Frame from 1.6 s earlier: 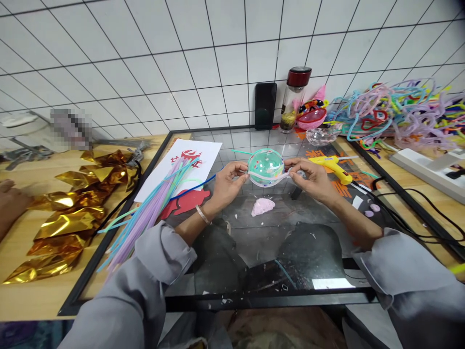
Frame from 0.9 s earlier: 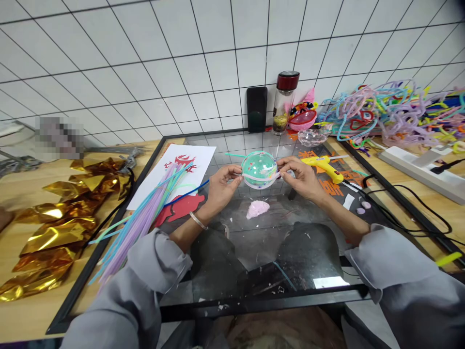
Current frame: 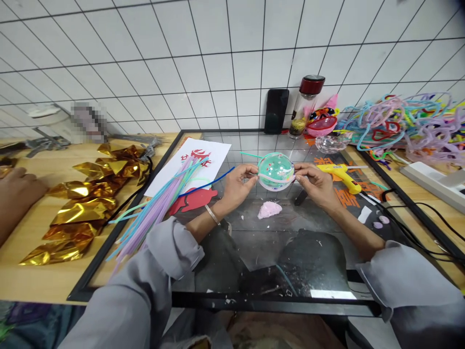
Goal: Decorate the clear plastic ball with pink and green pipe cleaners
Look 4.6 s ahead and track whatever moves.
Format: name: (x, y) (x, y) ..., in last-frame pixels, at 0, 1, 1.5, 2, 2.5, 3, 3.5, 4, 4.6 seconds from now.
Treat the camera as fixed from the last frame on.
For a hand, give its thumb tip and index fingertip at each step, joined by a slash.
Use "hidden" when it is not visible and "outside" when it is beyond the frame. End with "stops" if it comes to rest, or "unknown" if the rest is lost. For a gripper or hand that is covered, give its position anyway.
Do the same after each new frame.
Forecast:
pale pink pipe cleaner: (277, 181) (275, 181) (274, 180) (270, 186) (269, 189) (268, 189) (265, 192) (266, 194) (281, 198)
left hand: (258, 178)/(257, 175) (257, 178)/(256, 175) (256, 178)/(254, 173) (256, 178)/(250, 172) (255, 178)/(250, 172) (254, 178)/(250, 172) (254, 180)/(252, 172) (254, 195)/(261, 177) (279, 200)/(279, 199)
right hand: (295, 176)/(294, 179) (295, 176)/(294, 179) (294, 176)/(292, 179) (292, 182)/(288, 185) (291, 185)/(288, 188) (290, 186)/(288, 189) (289, 187)/(288, 190) (290, 190)/(289, 196) (284, 197)/(283, 203)

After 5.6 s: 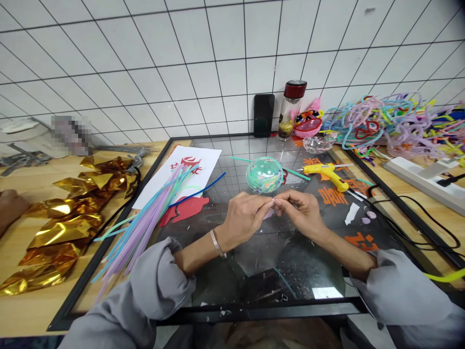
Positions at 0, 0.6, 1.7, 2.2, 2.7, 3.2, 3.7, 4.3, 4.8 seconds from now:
pale pink pipe cleaner: (272, 203) (272, 199) (268, 193) (264, 190) (268, 186) (269, 194) (270, 188) stops
left hand: (271, 204)/(273, 205) (270, 202)/(267, 207) (253, 207)/(252, 208) (238, 186)/(240, 185) (245, 183)/(249, 178) (247, 188)/(248, 187) (248, 187)/(247, 188) (247, 187)/(248, 182) (246, 188)/(247, 181)
right hand: (275, 200)/(273, 207) (276, 200)/(267, 197) (292, 189)/(293, 196) (290, 187)/(291, 192) (291, 184)/(293, 188) (291, 190)/(295, 194) (294, 187)/(296, 191) (291, 186)/(294, 190) (289, 185)/(292, 189)

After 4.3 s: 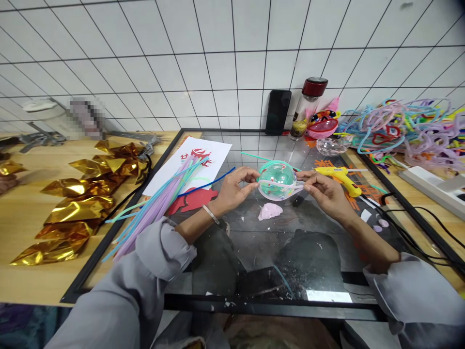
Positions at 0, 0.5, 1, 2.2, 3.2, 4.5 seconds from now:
pale pink pipe cleaner: (280, 186) (278, 187) (275, 190) (281, 188) (275, 189) (271, 193)
right hand: (303, 186)/(306, 191) (302, 185)/(303, 190) (299, 185)/(299, 190) (300, 185)/(302, 186) (296, 188)/(298, 189) (291, 189)/(294, 195)

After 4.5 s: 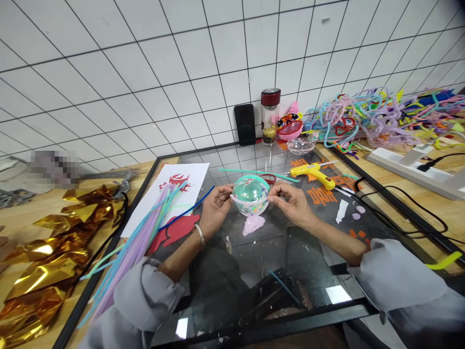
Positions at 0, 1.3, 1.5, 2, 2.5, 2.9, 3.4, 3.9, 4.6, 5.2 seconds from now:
pale pink pipe cleaner: (250, 205) (248, 216) (245, 244) (253, 276) (251, 269) (248, 267) (248, 267) (251, 271) (247, 250) (258, 217)
left hand: (236, 199)/(229, 194) (242, 222)/(250, 220) (246, 220)/(248, 240) (257, 219)/(258, 241) (246, 213)/(255, 222) (248, 214)/(248, 233) (252, 219)/(248, 240) (261, 227)/(262, 246) (258, 228)/(258, 245) (258, 224)/(257, 230)
right hand: (266, 198)/(271, 202) (248, 211)/(259, 220) (247, 216)/(257, 225) (251, 211)/(256, 218) (245, 225)/(244, 215) (247, 221)/(245, 216) (248, 221)/(250, 219) (252, 213)/(259, 218) (261, 225)/(257, 230) (270, 211)/(270, 217)

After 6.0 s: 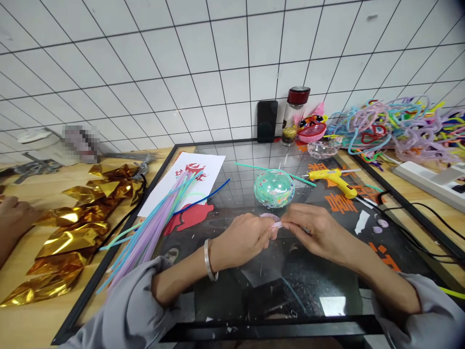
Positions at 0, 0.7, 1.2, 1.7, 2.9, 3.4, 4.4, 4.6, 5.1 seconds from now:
clear plastic ball with green pipe cleaners: (274, 188) (274, 188) (274, 188) (274, 188) (274, 188) (272, 198) (275, 197) (273, 196) (269, 191)
pale pink pipe cleaner: (277, 226) (274, 210) (280, 206) (280, 203) (274, 193) (277, 211) (280, 205) (279, 202) (275, 198)
left hand: (274, 227)/(272, 243) (278, 228)/(275, 209) (275, 224)/(273, 197) (276, 212)/(274, 195) (260, 182)/(254, 189) (253, 210)/(254, 211) (259, 208)/(259, 211) (256, 204)/(256, 207) (253, 197)/(253, 198)
right hand: (285, 224)/(280, 229) (295, 210)/(289, 215) (296, 206)/(292, 214) (299, 205)/(293, 208) (294, 197)/(291, 201) (300, 214)/(298, 219) (303, 203)/(302, 209) (299, 201)/(298, 207) (296, 203)/(292, 207)

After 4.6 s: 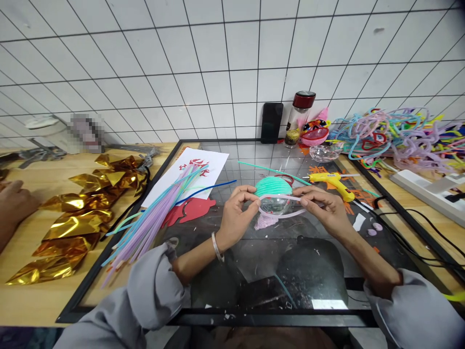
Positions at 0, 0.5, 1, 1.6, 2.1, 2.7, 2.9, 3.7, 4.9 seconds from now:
clear plastic ball with green pipe cleaners: (274, 195) (270, 190) (269, 177) stops
pale pink pipe cleaner: (280, 201) (276, 196) (269, 196) (274, 205) (278, 212) (280, 203) (279, 202) (271, 182) (270, 182)
left hand: (258, 201)/(258, 204) (255, 194)/(255, 195) (253, 191)/(253, 193) (257, 202)/(257, 205) (265, 210)/(267, 212) (271, 202)/(270, 205) (270, 199)/(270, 200) (259, 175)/(258, 179) (257, 174)/(256, 178)
right hand: (300, 201)/(298, 207) (296, 202)/(292, 206) (293, 206)/(290, 211) (292, 211)/(284, 210) (283, 219)/(276, 211) (282, 214)/(272, 208) (284, 210)/(271, 206) (284, 190)/(278, 201) (288, 184)/(283, 188)

